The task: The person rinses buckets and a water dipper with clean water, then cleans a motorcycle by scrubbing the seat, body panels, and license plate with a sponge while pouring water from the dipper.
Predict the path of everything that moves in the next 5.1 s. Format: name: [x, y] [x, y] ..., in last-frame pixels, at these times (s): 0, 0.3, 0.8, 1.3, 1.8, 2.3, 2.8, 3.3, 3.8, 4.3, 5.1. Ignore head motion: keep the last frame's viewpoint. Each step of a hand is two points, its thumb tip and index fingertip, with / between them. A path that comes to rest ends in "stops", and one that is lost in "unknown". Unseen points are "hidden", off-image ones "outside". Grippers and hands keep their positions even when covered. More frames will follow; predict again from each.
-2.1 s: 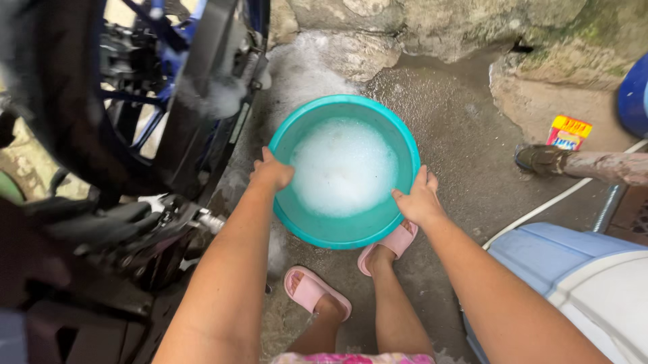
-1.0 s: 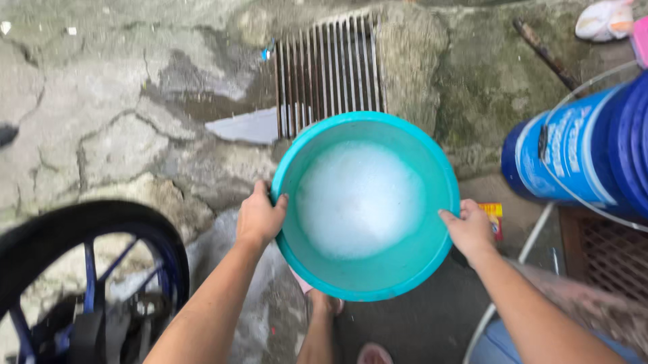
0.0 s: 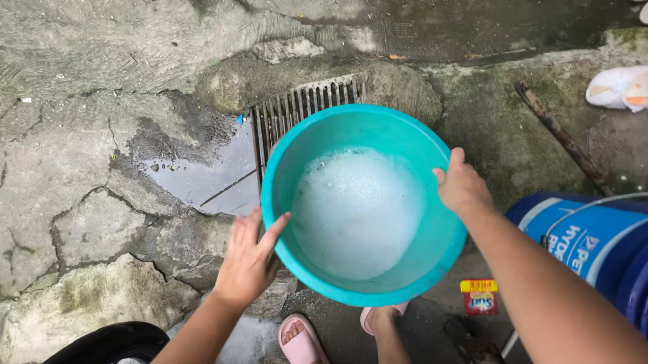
teal plastic bucket: [364, 205] [393, 187] [321, 219] [249, 220] [196, 194] [219, 199] [174, 189] [164, 177] [139, 171] [101, 191] [440, 143]
yellow-green sponge: hidden hidden hidden hidden hidden hidden [297, 165] [307, 166] [319, 172] [352, 184] [461, 178]
left hand: [277, 259]/[289, 213] [320, 209]/[323, 203] [306, 286]/[307, 276] [216, 319]/[211, 318] [193, 307]/[184, 304] [193, 247]/[202, 236] [210, 216]/[230, 210] [196, 204]/[215, 195] [194, 207]/[218, 188] [178, 218]/[247, 169] [338, 197]/[346, 193]
right hand: [437, 170]/[455, 162] [460, 174]/[482, 158] [306, 218]/[334, 198] [242, 233]/[261, 221] [250, 234]/[261, 219] [288, 198]/[293, 188] [300, 188]/[313, 175] [312, 191]/[318, 179] [329, 201]/[338, 186] [360, 208]/[365, 200] [463, 202]/[469, 197]

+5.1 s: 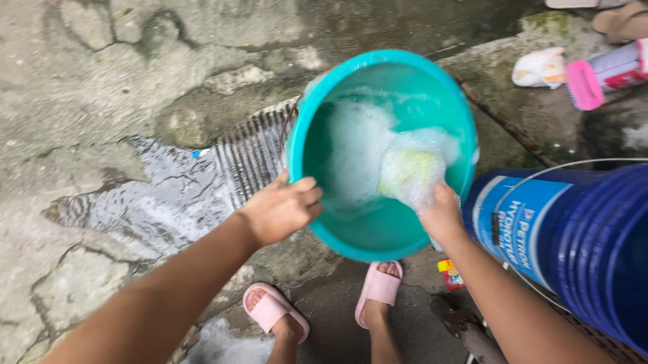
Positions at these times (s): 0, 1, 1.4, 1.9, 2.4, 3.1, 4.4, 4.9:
teal plastic bucket: [381, 155] [436, 132] [436, 132] [436, 132] [436, 132] [436, 132] [436, 132] [411, 148]
teal water dipper: hidden outside outside outside outside [609, 59] [301, 97] [287, 86]
yellow-green sponge: [411, 174] [500, 195] [505, 204] [513, 183] [493, 193] hidden [429, 148] [408, 170]
purple toothbrush: hidden hidden hidden hidden hidden hidden [442, 156] [425, 182]
left hand: [301, 219]/[308, 213] outside outside outside outside/[625, 231] [489, 166]/[457, 146] [334, 153]/[323, 151] [339, 155]/[334, 149]
right hand: [417, 195]/[421, 190] [503, 218]/[495, 212] [515, 230]/[504, 220] [507, 225]/[490, 213] [498, 220]/[485, 210] [475, 135]/[452, 131] [426, 128]/[415, 132] [391, 179]/[397, 166]

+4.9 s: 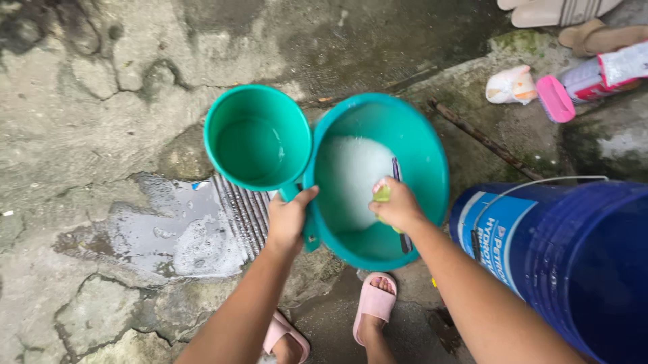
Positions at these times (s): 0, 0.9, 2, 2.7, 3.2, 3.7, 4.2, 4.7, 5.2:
teal plastic bucket: [377, 180] [213, 240] [263, 186] [316, 140] [373, 138] [386, 149] stops
teal water dipper: [257, 139] [222, 157] [174, 104] [228, 169] [285, 159] [481, 156] outside outside [628, 198]
yellow-green sponge: [383, 196] [356, 217] [388, 212] [443, 171] [452, 144] stops
purple toothbrush: [401, 205] [370, 223] [398, 224] hidden hidden hidden hidden hidden hidden
left hand: [313, 189]/[310, 183] [274, 210]/[261, 209] [241, 172]/[228, 165] [279, 187]/[273, 176] [343, 187]/[336, 173] [449, 228]/[420, 209] [577, 304]/[578, 272] [600, 287]/[583, 303] [455, 145]/[462, 149]
right hand: [369, 204]/[375, 192] [339, 225]/[352, 200] [381, 207]/[405, 189] [445, 166]/[449, 167] [447, 183]/[465, 159] [539, 230]/[549, 218] [606, 297]/[594, 287] outside [585, 253]/outside

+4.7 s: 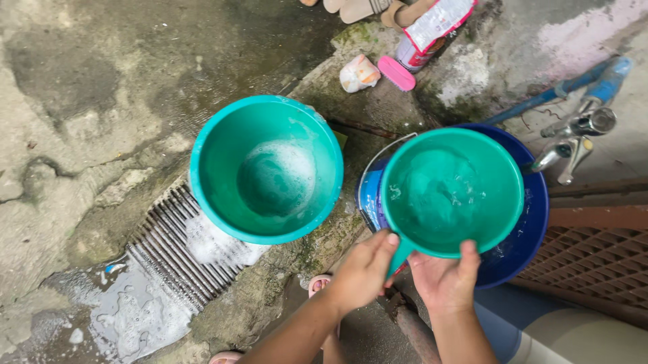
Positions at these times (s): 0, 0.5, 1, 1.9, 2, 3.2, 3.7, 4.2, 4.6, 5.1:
teal plastic bucket: [265, 169] [265, 169] [265, 169] [279, 166] [277, 167] outside [151, 262] [275, 170] [265, 172] [265, 172]
teal water dipper: [452, 192] [344, 171] [242, 170] [321, 176] [321, 174] [270, 210] [292, 192] [408, 158] [474, 187] [464, 186]
left hand: [392, 237]/[399, 252] [282, 154]/[292, 155] [233, 180]/[243, 175] [241, 234]/[245, 222] [242, 234]/[241, 228] [130, 300]/[131, 296] [143, 276]/[158, 266] [264, 234]/[266, 230] [339, 216]/[341, 191] [398, 220]/[396, 217]
right hand: [481, 243]/[443, 205] [353, 218]/[411, 165] [266, 220]/[315, 137] [330, 192]/[374, 182] [333, 189]/[368, 183] [268, 225]/[323, 210] [303, 213]/[343, 196] [429, 200]/[409, 176] [455, 212]/[541, 185] [475, 218]/[472, 206]

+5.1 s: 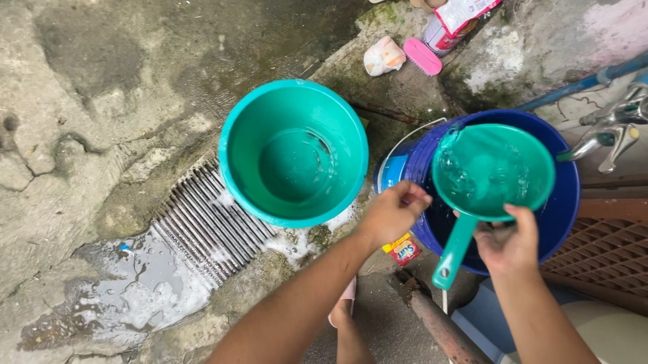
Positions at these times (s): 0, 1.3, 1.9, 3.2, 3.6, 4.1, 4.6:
teal plastic bucket: [293, 153] [293, 153] [293, 153] [87, 305] [88, 332] [141, 259] [303, 176]
teal water dipper: [493, 172] [226, 139] [194, 131] outside outside [70, 236] [214, 188]
left hand: [427, 203]/[423, 200] [265, 221]/[242, 213] [232, 186]/[211, 180] [42, 307]/[22, 317] [54, 317]/[40, 323] [114, 292]/[105, 296] [235, 261]/[219, 250]
right hand: [504, 203]/[499, 192] [329, 126]/[322, 130] [299, 149]/[302, 140] [188, 254]/[180, 248] [187, 265]/[180, 259] [212, 249]/[206, 238] [328, 237]/[318, 221]

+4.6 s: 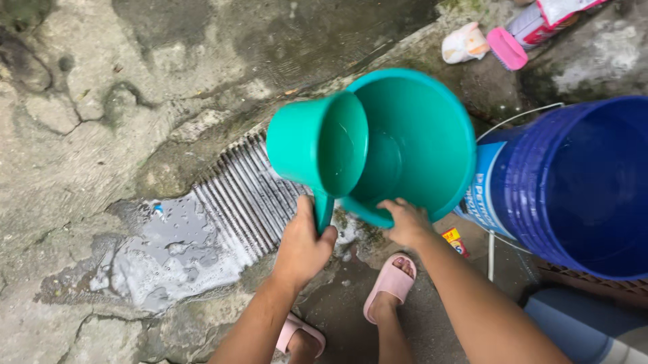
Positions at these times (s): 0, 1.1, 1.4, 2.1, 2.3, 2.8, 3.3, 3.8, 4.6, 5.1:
teal plastic bucket: [400, 149] [427, 151] stops
teal water dipper: [318, 144] [594, 165] [566, 166] [589, 203] [595, 181] [387, 121] [429, 114] [582, 181] [611, 212] [441, 149]
left hand: [330, 227]/[312, 213] [535, 204]/[537, 190] [519, 207]/[521, 187] [578, 221]/[537, 237] [581, 246]/[560, 243] [413, 222]/[393, 215] [393, 215]/[398, 197] [520, 218]/[522, 202] [588, 242]/[551, 240] [446, 255]/[435, 236]
right hand: [399, 224]/[388, 205] outside outside [637, 223]/[605, 215] [622, 197]/[604, 184] [404, 142]/[410, 128] [398, 132]/[400, 116] [550, 230]/[543, 224] outside/[632, 204] [465, 162]/[443, 157]

